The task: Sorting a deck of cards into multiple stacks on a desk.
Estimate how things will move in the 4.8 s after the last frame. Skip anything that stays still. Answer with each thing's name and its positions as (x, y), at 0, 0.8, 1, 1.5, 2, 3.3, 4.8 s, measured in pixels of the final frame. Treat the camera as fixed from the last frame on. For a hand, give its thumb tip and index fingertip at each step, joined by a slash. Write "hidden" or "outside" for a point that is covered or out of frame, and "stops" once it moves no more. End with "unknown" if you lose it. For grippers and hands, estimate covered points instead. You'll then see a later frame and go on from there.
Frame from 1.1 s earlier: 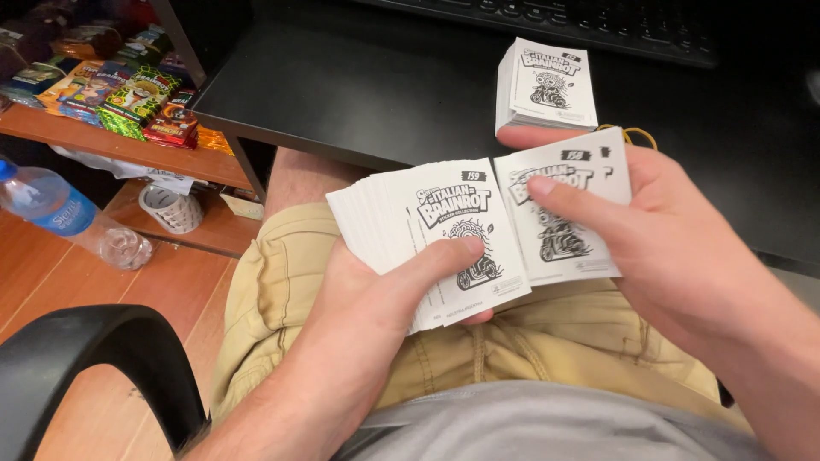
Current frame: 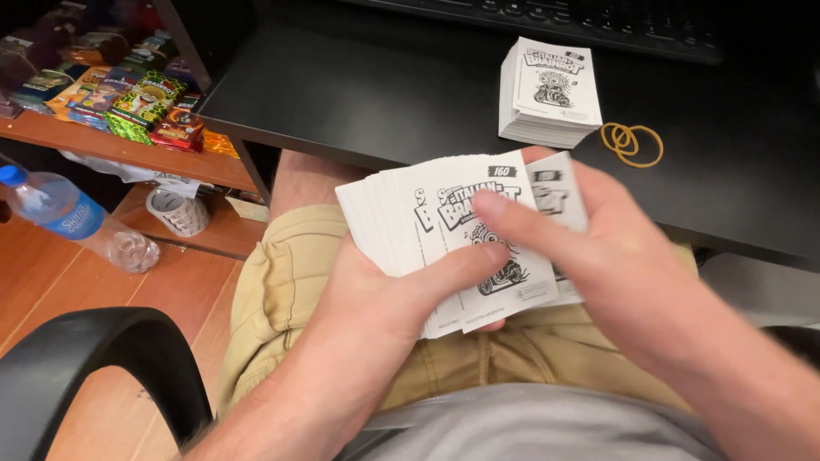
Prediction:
thick fanned deck of white cards: (446, 241) (450, 243) (419, 239) (433, 221) (427, 213) (425, 207) (445, 237)
small bunch of white numbered cards: (559, 224) (552, 223) (540, 226) (584, 205) (558, 215) (540, 221) (566, 224)
left hand: (502, 247)/(494, 190) (502, 248)/(489, 186) (479, 236)/(478, 185) (485, 224)/(464, 162) (485, 213)/(478, 164) (488, 215)/(485, 161) (494, 253)/(481, 194)
right hand: (484, 198)/(472, 192) (477, 197)/(459, 202) (495, 196)/(475, 173) (560, 153)/(514, 132) (520, 188)/(490, 159) (498, 197)/(476, 196) (512, 188)/(500, 174)

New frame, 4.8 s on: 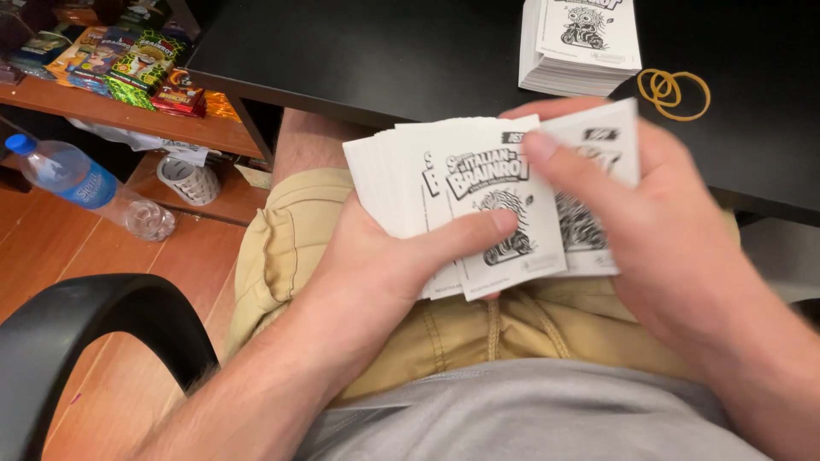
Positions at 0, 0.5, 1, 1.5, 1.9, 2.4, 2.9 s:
thick fanned deck of white cards: (455, 205) (432, 204) (454, 206) (441, 205) (456, 209) (442, 206) (459, 211)
small bunch of white numbered cards: (592, 190) (572, 192) (587, 190) (602, 166) (585, 195) (597, 169) (577, 196)
left hand: (509, 222)/(496, 157) (504, 210)/(503, 163) (516, 221)/(509, 172) (494, 211)/(485, 169) (514, 220)/(503, 165) (496, 208)/(489, 171) (520, 226)/(512, 177)
right hand: (531, 148)/(518, 134) (524, 163)/(507, 116) (518, 150)/(503, 140) (572, 139)/(536, 86) (511, 154)/(497, 152) (566, 136)/(530, 94) (495, 168)/(480, 187)

